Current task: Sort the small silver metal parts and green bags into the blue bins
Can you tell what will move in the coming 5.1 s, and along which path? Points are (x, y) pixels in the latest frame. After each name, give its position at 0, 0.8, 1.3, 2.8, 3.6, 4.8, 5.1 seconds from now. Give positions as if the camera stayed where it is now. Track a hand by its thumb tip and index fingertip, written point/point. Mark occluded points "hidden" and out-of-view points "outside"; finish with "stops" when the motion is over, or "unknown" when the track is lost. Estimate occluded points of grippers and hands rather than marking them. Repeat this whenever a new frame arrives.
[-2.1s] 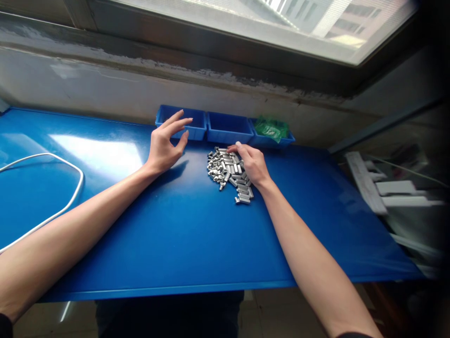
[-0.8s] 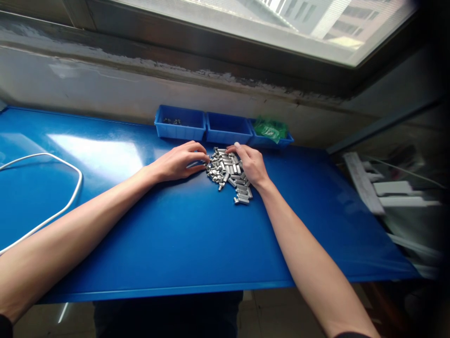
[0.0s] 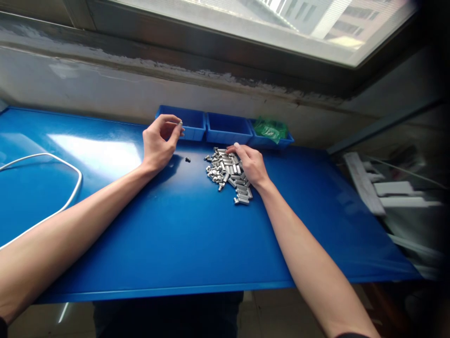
small silver metal part: (188, 160) hidden hidden (185, 124) hidden hidden hidden
small silver metal part: hidden hidden hidden (193, 170) (193, 170) (193, 116) hidden
left hand: (184, 126)/(183, 121) (206, 165)/(206, 166) (204, 164)/(198, 164) (184, 126)/(183, 126) (185, 145)/(187, 143) (191, 121)/(186, 118) (193, 121)/(190, 112)
right hand: (235, 142)/(226, 153) (235, 142)/(225, 153) (235, 142)/(225, 153) (235, 142)/(226, 153) (235, 142)/(226, 153) (220, 157)/(217, 159) (220, 157)/(216, 160)

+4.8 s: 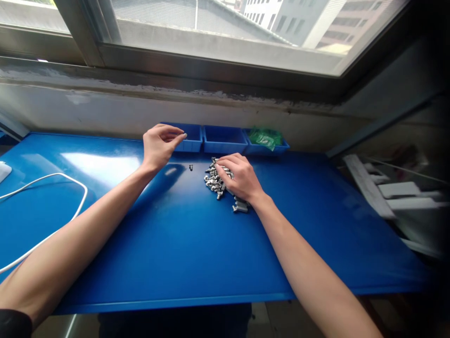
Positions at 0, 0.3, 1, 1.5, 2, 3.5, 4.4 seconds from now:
left hand: (187, 137)/(183, 134) (189, 137)/(186, 129) (195, 170)/(192, 169) (195, 167)/(195, 168) (193, 164)/(195, 164) (205, 177)/(210, 172) (198, 155)/(194, 152)
right hand: (216, 168)/(213, 170) (216, 168)/(213, 171) (217, 166)/(214, 170) (217, 167)/(214, 170) (216, 167)/(214, 171) (227, 160)/(223, 163) (225, 161)/(222, 165)

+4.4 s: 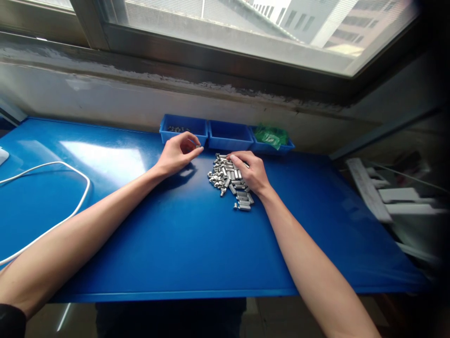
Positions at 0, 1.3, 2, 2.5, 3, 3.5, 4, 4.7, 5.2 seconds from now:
small silver metal part: hidden hidden (208, 168) (206, 167) (207, 168) (204, 159) hidden hidden hidden
left hand: (204, 150)/(199, 146) (210, 174)/(217, 171) (209, 171)/(212, 170) (208, 171)/(211, 170) (208, 172)/(210, 172) (210, 164)/(205, 160) (190, 130)/(187, 121) (207, 167)/(212, 167) (205, 162)/(213, 161)

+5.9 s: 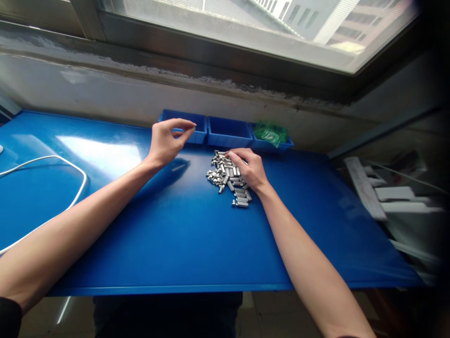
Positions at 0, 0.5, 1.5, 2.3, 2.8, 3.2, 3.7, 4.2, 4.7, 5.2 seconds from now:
small silver metal part: hidden hidden (212, 164) (197, 135) hidden hidden hidden hidden hidden hidden
left hand: (194, 129)/(196, 127) (187, 129)/(190, 117) (210, 166)/(216, 165) (200, 134)/(197, 125) (207, 154)/(215, 146) (209, 164)/(218, 157) (209, 166)/(216, 160) (207, 162)/(210, 161) (205, 161)/(211, 157) (202, 157)/(210, 153)
right hand: (229, 153)/(225, 158) (229, 153)/(225, 158) (229, 152)/(225, 157) (229, 153)/(225, 158) (229, 154)/(225, 158) (227, 155)/(224, 157) (228, 154)/(223, 156) (226, 149)/(219, 153) (234, 146)/(223, 154) (242, 144)/(227, 149)

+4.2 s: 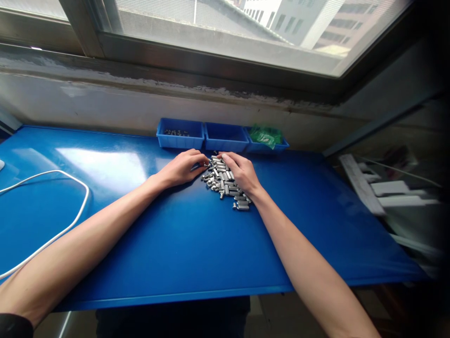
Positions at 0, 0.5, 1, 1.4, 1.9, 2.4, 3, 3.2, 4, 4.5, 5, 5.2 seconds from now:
small silver metal part: (207, 164) (207, 163) (204, 159) (201, 154) hidden hidden hidden hidden hidden hidden hidden hidden
small silver metal part: hidden hidden hidden hidden hidden hidden hidden hidden hidden (204, 157) (186, 129) hidden
left hand: (207, 167)/(210, 165) (204, 166)/(210, 161) (201, 162)/(209, 158) (203, 155)/(201, 152) (194, 138)/(195, 129) (206, 159)/(221, 158) (208, 160)/(213, 158) (206, 159)/(210, 156) (205, 156)/(209, 157) (202, 160)/(207, 158) (191, 129)/(189, 117) (198, 140)/(201, 133)
right hand: (224, 154)/(217, 157) (232, 150)/(222, 158) (239, 148)/(226, 153) (242, 146)/(229, 152) (236, 148)/(229, 154) (232, 149)/(225, 155) (227, 153)/(221, 157) (231, 152)/(223, 156) (227, 152)/(221, 155) stops

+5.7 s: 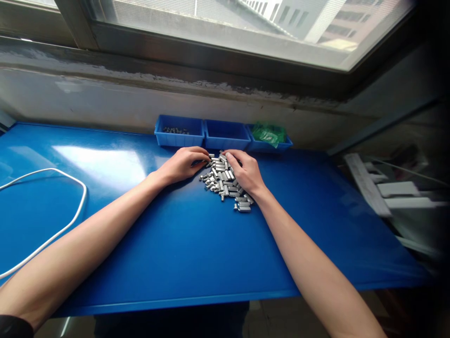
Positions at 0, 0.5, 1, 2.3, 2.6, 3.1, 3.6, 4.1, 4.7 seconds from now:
small silver metal part: (209, 160) (206, 157) (193, 131) hidden hidden hidden hidden hidden hidden
left hand: (207, 163)/(213, 163) (207, 158)/(209, 158) (195, 131)/(194, 132) (204, 159)/(206, 160) (206, 162)/(208, 161) (205, 155)/(207, 155) (196, 136)/(199, 134) (207, 164)/(213, 163) (205, 157)/(208, 159)

